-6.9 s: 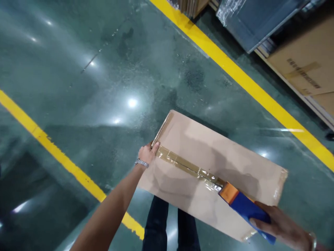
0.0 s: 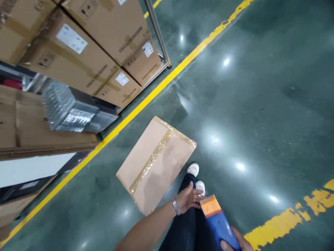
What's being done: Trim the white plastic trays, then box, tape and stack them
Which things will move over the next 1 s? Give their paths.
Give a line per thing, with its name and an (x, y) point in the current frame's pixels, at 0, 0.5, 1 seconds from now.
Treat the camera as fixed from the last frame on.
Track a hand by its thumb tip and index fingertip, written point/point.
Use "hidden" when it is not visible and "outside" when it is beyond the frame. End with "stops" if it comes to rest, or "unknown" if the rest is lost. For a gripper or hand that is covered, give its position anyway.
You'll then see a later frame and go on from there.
left hand: (197, 183)/(204, 194) (143, 202)/(141, 208) (109, 169)/(110, 171)

